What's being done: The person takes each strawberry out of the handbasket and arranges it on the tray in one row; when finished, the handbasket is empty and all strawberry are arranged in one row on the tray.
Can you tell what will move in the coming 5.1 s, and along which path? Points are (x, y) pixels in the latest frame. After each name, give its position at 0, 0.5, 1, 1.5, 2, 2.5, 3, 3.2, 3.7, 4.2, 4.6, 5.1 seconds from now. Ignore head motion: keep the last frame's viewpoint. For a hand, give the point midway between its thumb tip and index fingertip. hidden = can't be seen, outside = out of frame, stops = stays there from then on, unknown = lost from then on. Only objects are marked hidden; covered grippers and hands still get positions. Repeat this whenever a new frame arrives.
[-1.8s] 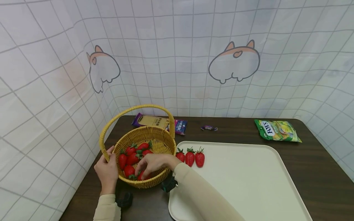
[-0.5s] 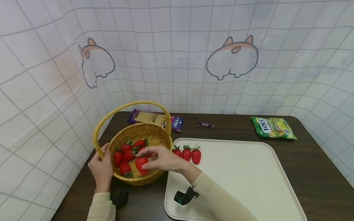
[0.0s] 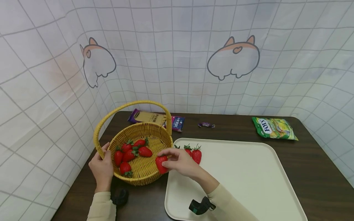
red strawberry: (162, 164) (184, 157) (206, 146) (214, 151) (211, 156) (209, 157) stops
right hand: (160, 157) (181, 151) (204, 141) (211, 145) (208, 149) (207, 150) (205, 152) (205, 151) (205, 151) (208, 148) (211, 142) (187, 141)

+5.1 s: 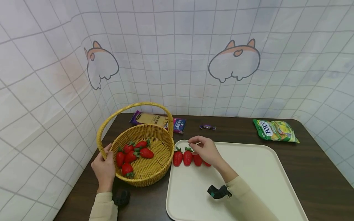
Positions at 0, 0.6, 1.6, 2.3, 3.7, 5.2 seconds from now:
red strawberry: (127, 170) (127, 170) (127, 170) (126, 173) (138, 163) (170, 150)
right hand: (188, 142) (149, 152) (128, 162) (127, 171) (138, 162) (171, 146)

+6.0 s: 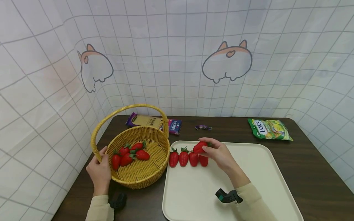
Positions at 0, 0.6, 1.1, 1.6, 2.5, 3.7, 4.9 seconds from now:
red strawberry: (200, 147) (220, 143) (231, 144) (226, 152) (221, 157) (213, 158) (213, 158)
right hand: (200, 142) (219, 137) (229, 138) (224, 145) (218, 149) (212, 151) (218, 141)

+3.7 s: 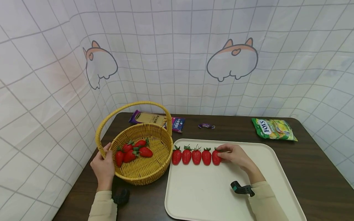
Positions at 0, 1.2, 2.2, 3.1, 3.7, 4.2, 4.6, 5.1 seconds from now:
red strawberry: (145, 152) (145, 152) (145, 152) (145, 152) (145, 152) (144, 156) (143, 160) (143, 164)
right hand: (215, 150) (221, 140) (162, 138) (143, 139) (145, 143) (142, 151) (141, 156) (139, 163)

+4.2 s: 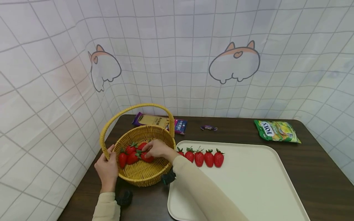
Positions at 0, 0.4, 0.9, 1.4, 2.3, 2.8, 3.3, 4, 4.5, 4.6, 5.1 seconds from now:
red strawberry: (147, 157) (146, 161) (146, 166) (143, 163) (154, 157) (177, 157) (202, 151) (232, 145) (238, 149) (238, 152) (235, 160)
right hand: (145, 153) (144, 157) (142, 164) (139, 157) (153, 151) (175, 151) (200, 145) (228, 138) (234, 142) (233, 145) (229, 153)

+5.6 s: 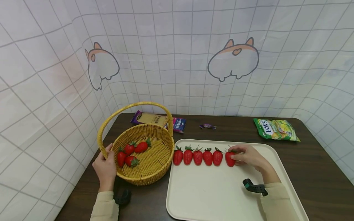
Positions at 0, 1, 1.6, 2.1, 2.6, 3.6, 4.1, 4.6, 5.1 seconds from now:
right hand: (227, 152) (225, 151) (230, 138) (198, 141) (161, 150) (135, 152) (133, 152) (130, 159) (133, 164)

